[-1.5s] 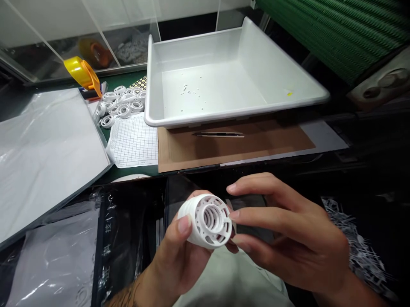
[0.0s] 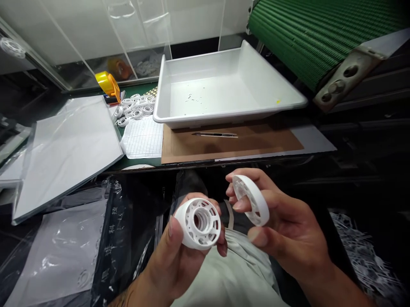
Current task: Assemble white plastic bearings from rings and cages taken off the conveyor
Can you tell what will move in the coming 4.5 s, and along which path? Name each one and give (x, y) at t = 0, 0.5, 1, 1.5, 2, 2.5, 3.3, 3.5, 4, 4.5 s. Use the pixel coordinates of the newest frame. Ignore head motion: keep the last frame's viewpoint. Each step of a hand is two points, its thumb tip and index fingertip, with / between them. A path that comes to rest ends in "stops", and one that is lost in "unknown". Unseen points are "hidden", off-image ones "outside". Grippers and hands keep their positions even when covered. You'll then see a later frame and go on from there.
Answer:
stack of white plastic bearing rings: (199, 223) (200, 190) (202, 187) (199, 187) (200, 188) (197, 186) (195, 187) (198, 189) (174, 188) (151, 182)
stack of white plastic bearing rings: (250, 200) (255, 156) (245, 176) (245, 162) (251, 166) (248, 163) (241, 182) (226, 195) (184, 145) (176, 145)
left hand: (174, 213)/(211, 206) (179, 178)/(213, 182) (177, 179)/(214, 178) (179, 167)/(212, 180) (191, 172)/(212, 172) (184, 170)/(211, 176) (177, 167)/(208, 176) (178, 169)/(208, 179) (161, 168)/(184, 175) (147, 169)/(161, 166)
right hand: (249, 236)/(235, 216) (268, 162)/(247, 168) (233, 191)/(226, 187) (242, 173)/(231, 174) (242, 179)/(234, 176) (237, 178)/(230, 171) (215, 197)/(213, 188) (204, 201)/(205, 192) (184, 154)/(189, 151) (188, 148)/(184, 142)

